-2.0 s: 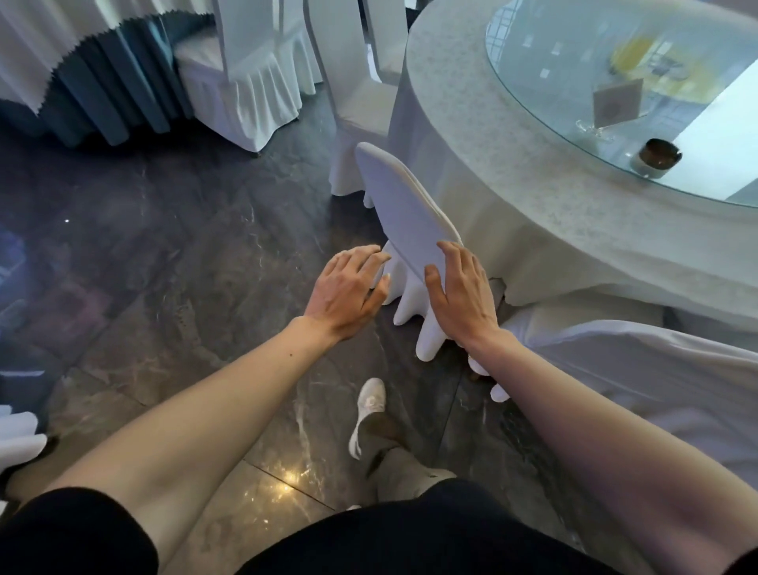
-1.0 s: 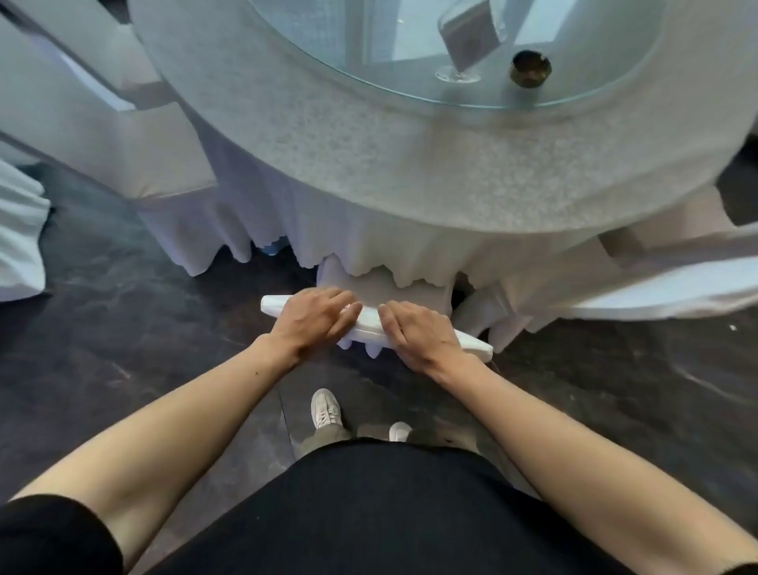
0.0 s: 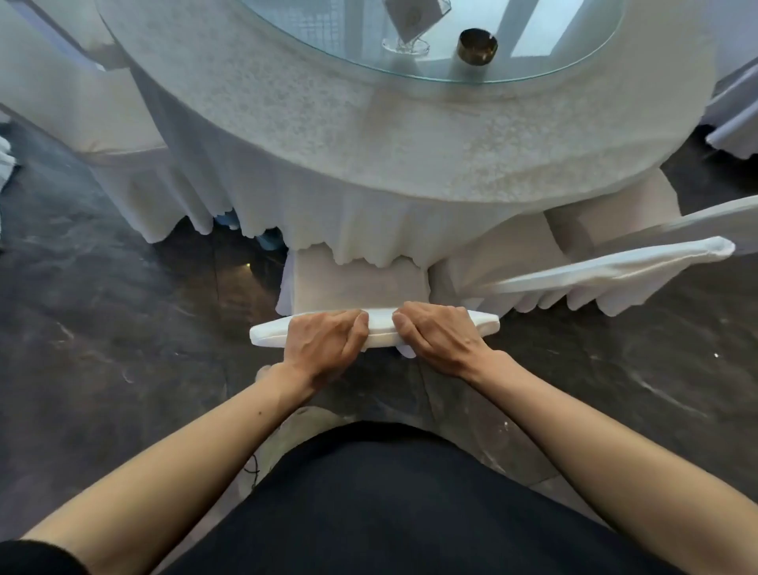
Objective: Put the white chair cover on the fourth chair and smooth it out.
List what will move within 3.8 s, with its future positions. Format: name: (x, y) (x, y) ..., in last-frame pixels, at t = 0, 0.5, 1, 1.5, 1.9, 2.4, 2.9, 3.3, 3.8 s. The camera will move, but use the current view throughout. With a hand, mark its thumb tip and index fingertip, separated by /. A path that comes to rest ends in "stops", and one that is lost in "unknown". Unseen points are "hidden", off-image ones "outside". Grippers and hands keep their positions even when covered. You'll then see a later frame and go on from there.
white covered banquet chair: (370, 308) (390, 323) (388, 310) (385, 295) (382, 300) (384, 298) (385, 299) (387, 294) (406, 296)
left hand: (364, 312)/(359, 327) (412, 340)/(409, 343) (402, 296)/(397, 304) (400, 278)/(393, 296) (397, 285)/(390, 307) (404, 289)/(395, 315) (412, 293)/(402, 313) (430, 312)/(419, 305) (495, 351)/(483, 313)
right hand: (404, 315)/(412, 325) (483, 323)/(484, 335) (474, 282)/(470, 293) (471, 266)/(471, 282) (470, 273)/(473, 292) (475, 278)/(483, 295) (475, 284)/(483, 301) (480, 296)/(477, 305) (531, 339)/(528, 303)

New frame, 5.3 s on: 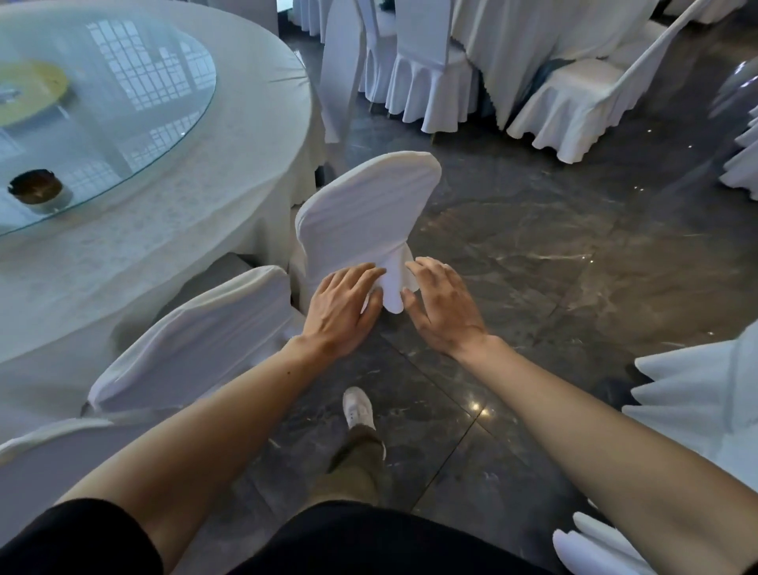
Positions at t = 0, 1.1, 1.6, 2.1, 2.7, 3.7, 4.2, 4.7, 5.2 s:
white covered banquet chair: (361, 225) (351, 213) (358, 223) (377, 243) (371, 251) (343, 254) (333, 258) stops
left hand: (376, 285)/(380, 270) (356, 158)/(354, 179) (375, 156)/(374, 184) (420, 179)/(419, 202) (411, 187)/(416, 208) (362, 177)/(366, 195) (347, 179)/(350, 197) (347, 178)/(351, 198) (354, 177)/(357, 195)
right hand: (407, 289)/(413, 266) (376, 148)/(387, 164) (396, 150)/(409, 162) (436, 164)/(441, 175) (438, 162)/(439, 178) (389, 152)/(402, 165) (376, 158)/(390, 170) (378, 154)/(393, 166) (392, 155)/(391, 169)

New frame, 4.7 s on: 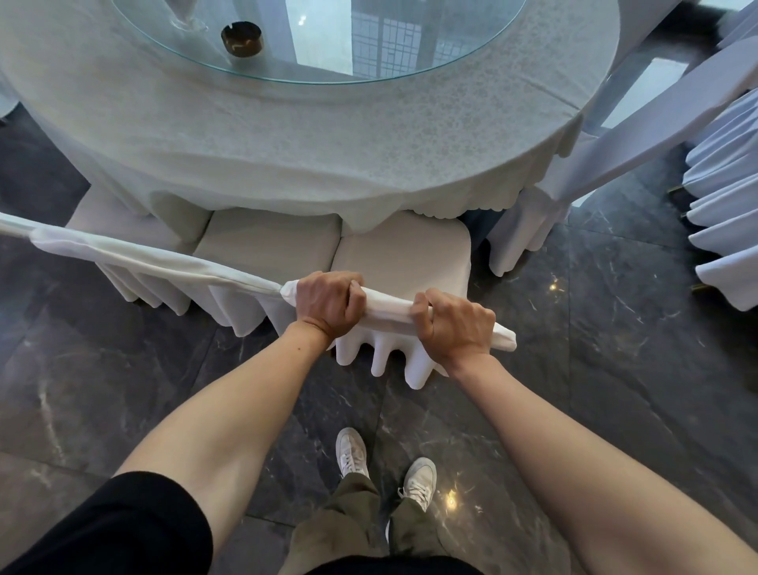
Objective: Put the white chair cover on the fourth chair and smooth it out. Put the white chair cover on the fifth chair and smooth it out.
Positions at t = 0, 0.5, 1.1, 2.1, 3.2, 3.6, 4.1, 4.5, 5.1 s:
white covered banquet chair: (397, 296) (397, 295) (402, 297) (499, 253) stops
left hand: (353, 280)/(350, 298) (357, 287)/(356, 303) (350, 279)/(349, 300) (694, 335)/(669, 317) outside outside outside outside/(737, 68) outside
right hand: (425, 290)/(436, 317) (427, 312)/(434, 316) (414, 316)/(436, 312) (742, 364)/(737, 334) outside outside outside outside/(748, 37) outside

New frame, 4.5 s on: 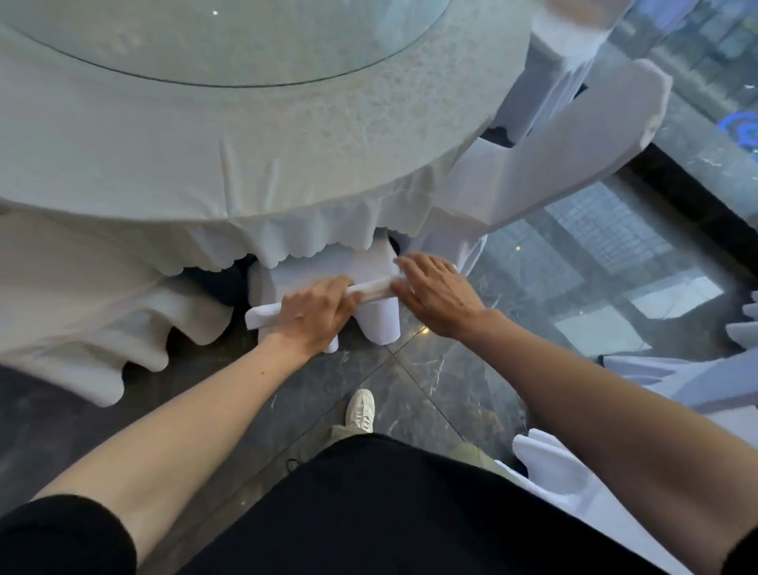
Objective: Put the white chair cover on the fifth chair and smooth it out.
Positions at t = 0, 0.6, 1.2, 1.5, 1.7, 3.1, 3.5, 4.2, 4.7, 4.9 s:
white covered banquet chair: (343, 290) (352, 304) (389, 343) (397, 342) (402, 339) (382, 303) (376, 295) (367, 272) (347, 288) (347, 288)
left hand: (355, 290)/(344, 289) (401, 307)/(383, 316) (523, 363)/(496, 370) (516, 378)/(493, 385) (518, 379)/(494, 383) (472, 282)/(452, 303) (448, 260)/(436, 281) (431, 245)/(419, 261) (543, 240)/(521, 226) (600, 209)/(574, 198)
right hand: (395, 284)/(400, 262) (433, 298)/(440, 292) (527, 343)/(546, 330) (534, 360)/(542, 350) (538, 348)/(542, 351) (495, 256)/(502, 269) (482, 233)/(490, 245) (461, 218)/(465, 231) (566, 220)/(555, 198) (619, 188)/(607, 168)

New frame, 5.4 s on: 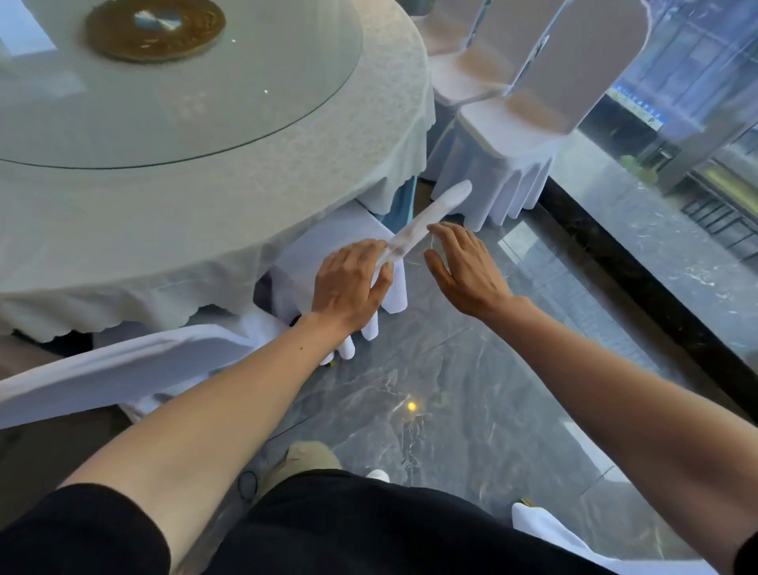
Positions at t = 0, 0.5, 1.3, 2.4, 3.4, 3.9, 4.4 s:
white covered banquet chair: (367, 255) (367, 255) (365, 260) (344, 295) (329, 289) stops
left hand: (386, 262)/(378, 250) (433, 208)/(421, 202) (427, 201)/(421, 221) (341, 269)/(340, 300) (314, 246)/(315, 277) (322, 254)/(322, 286) (324, 250)/(325, 278)
right hand: (429, 250)/(432, 231) (458, 197)/(456, 187) (447, 203)/(448, 200) (379, 262)/(391, 273) (349, 239)/(362, 250) (356, 250)/(368, 264) (361, 244)/(372, 250)

